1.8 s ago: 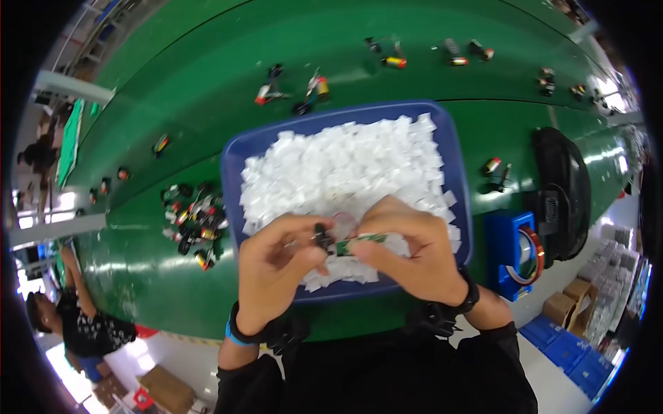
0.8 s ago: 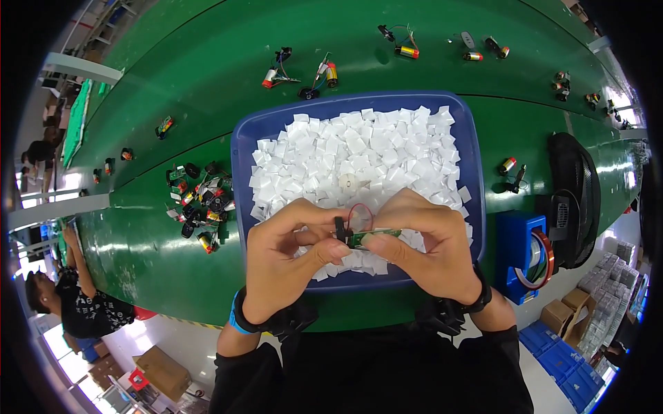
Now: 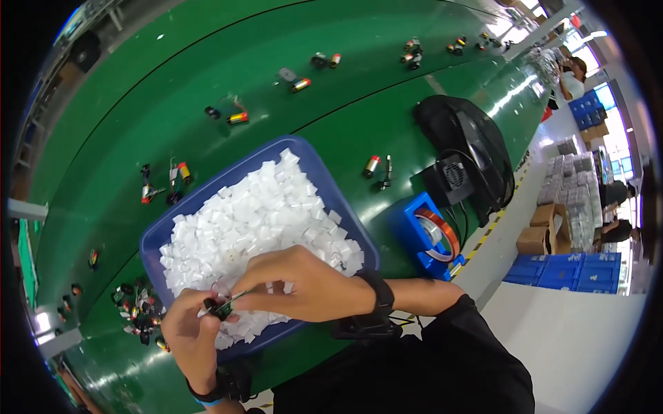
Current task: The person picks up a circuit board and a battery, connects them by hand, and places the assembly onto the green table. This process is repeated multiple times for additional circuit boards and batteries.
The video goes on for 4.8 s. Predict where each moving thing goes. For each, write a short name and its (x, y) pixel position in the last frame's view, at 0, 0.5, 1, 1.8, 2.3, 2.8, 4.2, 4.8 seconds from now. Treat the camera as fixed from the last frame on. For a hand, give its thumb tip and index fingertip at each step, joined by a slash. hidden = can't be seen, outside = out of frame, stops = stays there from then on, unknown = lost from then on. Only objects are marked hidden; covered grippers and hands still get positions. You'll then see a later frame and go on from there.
circuit board with battery and black cap: (222, 307) (219, 314) (221, 318) (223, 318) (227, 306) (233, 290) (260, 283) (243, 304)
left hand: (213, 313)/(210, 295) (214, 320)/(206, 300) (204, 324)/(200, 300) (213, 323)/(202, 301) (224, 317)/(212, 300) (201, 301)/(199, 288) (252, 312)/(247, 290) (234, 309)/(238, 290)

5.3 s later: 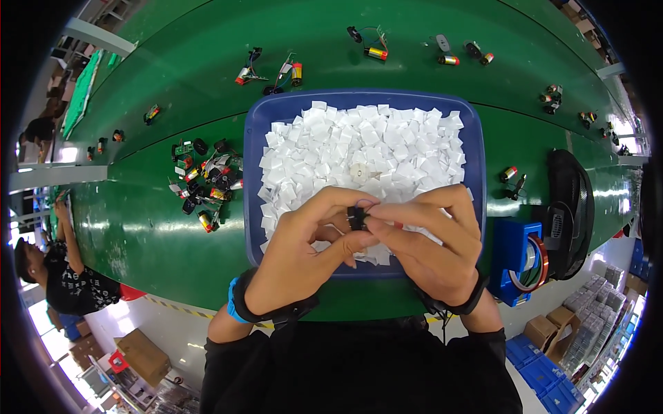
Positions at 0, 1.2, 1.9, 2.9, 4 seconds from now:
circuit board with battery and black cap: (363, 219) (372, 227) (260, 172) hidden (182, 88)
circuit board with battery and black cap: (249, 69) (249, 69) (249, 69) (212, 76) (339, 243)
left hand: (367, 241)/(373, 204) (345, 238)/(371, 205) (277, 173)/(272, 150) (217, 72)/(216, 67) (321, 216)/(311, 215)
right hand: (385, 230)/(382, 221) (387, 231)/(380, 222) (366, 246)/(367, 227) (354, 228)/(353, 217) (356, 256)/(358, 236)

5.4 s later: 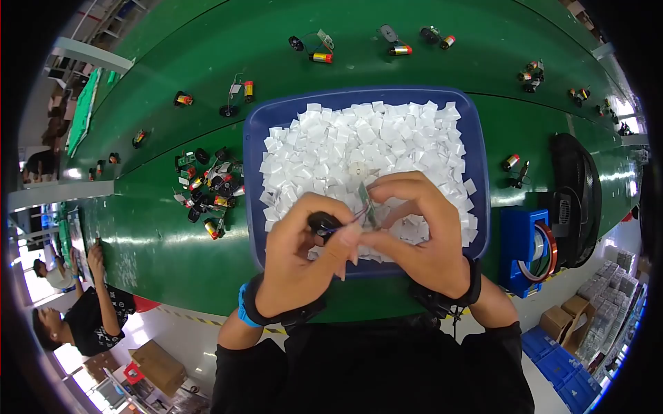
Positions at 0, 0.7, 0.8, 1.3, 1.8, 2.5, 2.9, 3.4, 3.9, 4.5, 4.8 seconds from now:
circuit board with battery and black cap: (350, 215) (347, 229) (351, 232) (378, 212) (374, 221) (371, 221) (369, 215) (361, 223) (358, 233) (361, 220) (357, 221)
left hand: (352, 226)/(345, 215) (327, 204)/(329, 205) (338, 208)/(339, 209) (346, 225)/(365, 193) (349, 232)/(352, 207) (353, 229)/(351, 206) (349, 228)/(347, 201) (347, 233)/(349, 208) (350, 243)/(352, 222) (349, 246)/(354, 223) (343, 234)/(351, 215)
right hand: (371, 229)/(377, 191) (380, 234)/(369, 222) (382, 240)/(369, 228) (413, 201)/(410, 186) (393, 227)/(408, 206) (393, 226)/(403, 207) (389, 222)/(399, 200) (383, 233)/(382, 212) (379, 245)/(378, 225) stops

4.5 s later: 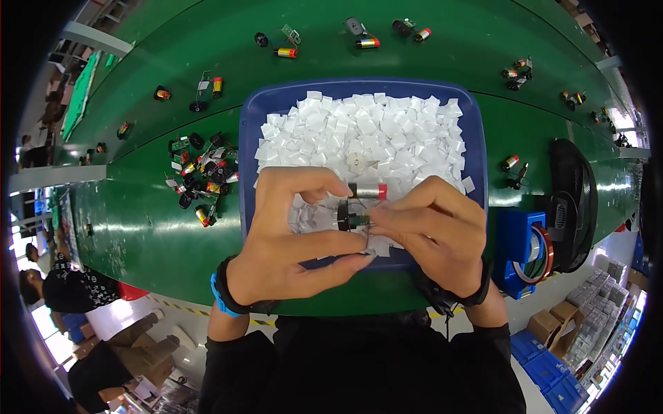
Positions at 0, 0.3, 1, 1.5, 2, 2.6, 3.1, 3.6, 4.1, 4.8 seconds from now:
circuit board with battery and black cap: (359, 210) (351, 213) (354, 199) (345, 196) (360, 223) (354, 221) (348, 217) (356, 210) (349, 204) (370, 205)
left hand: (345, 238)/(352, 214) (339, 225)/(348, 206) (350, 221)/(353, 208) (330, 197)/(330, 188) (336, 222)/(345, 212) (347, 240)/(354, 198) (342, 226)/(358, 191) (341, 226)/(358, 199) (354, 227)/(356, 190) (350, 227)/(348, 185)
right hand: (376, 232)/(378, 216) (376, 234)/(377, 216) (375, 222)/(380, 208) (392, 197)/(391, 169) (369, 240)/(372, 208) (378, 232)/(381, 207) (375, 241)/(373, 223) (377, 226)/(373, 212) (378, 214)/(387, 196) (374, 227)/(374, 204)

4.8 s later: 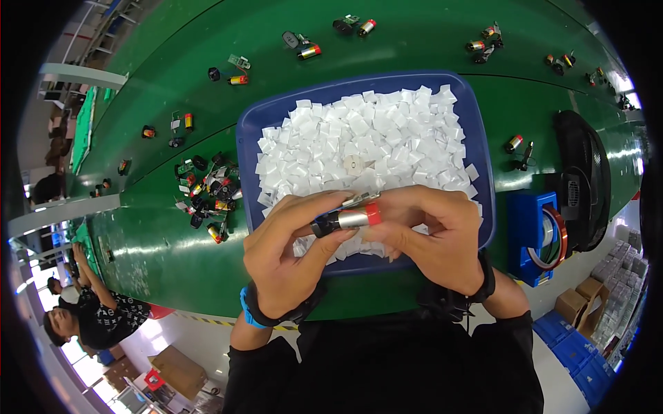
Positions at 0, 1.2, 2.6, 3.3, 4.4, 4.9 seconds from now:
circuit board with battery and black cap: (348, 216) (345, 255) hidden (139, 162) stops
circuit board with battery and black cap: (181, 125) (181, 125) (161, 133) (352, 251) (361, 247) (366, 239)
left hand: (350, 232)/(340, 192) (356, 261)/(364, 232) (164, 135)/(165, 133) (353, 253)/(341, 241) (324, 264)/(330, 239) (344, 253)/(341, 220)
right hand: (371, 231)/(369, 207) (368, 270)/(374, 236) (365, 248)/(349, 220) (369, 276)/(355, 229) (371, 285)/(371, 260) (373, 250)/(371, 228)

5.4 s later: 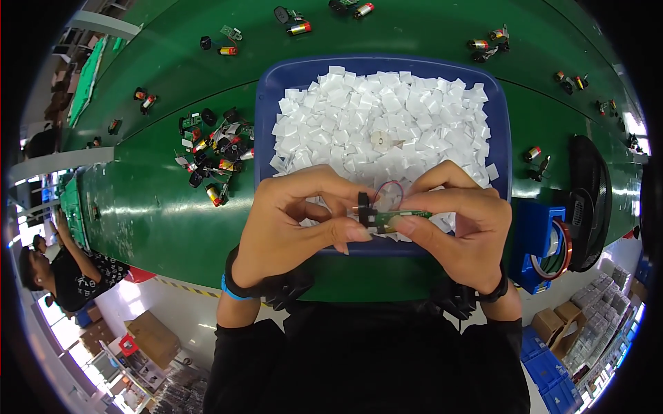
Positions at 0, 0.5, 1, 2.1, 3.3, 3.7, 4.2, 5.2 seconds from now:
circuit board with battery and black cap: (385, 217) (379, 224) (375, 210) (368, 182) (382, 205) (369, 203) (378, 213) (176, 90)
left hand: (364, 227)/(365, 195) (365, 228)/(368, 203) (366, 238)/(374, 216) (361, 201)/(357, 181) (374, 223)/(381, 183) (367, 222)/(367, 172) (370, 226)/(376, 186) (175, 82)/(174, 90)
right hand: (398, 227)/(401, 206) (392, 237)/(393, 213) (393, 228)/(392, 208) (417, 171)/(422, 138) (399, 212)/(397, 204) (393, 230)/(411, 199) (387, 234)/(398, 204) (385, 240)/(379, 222)

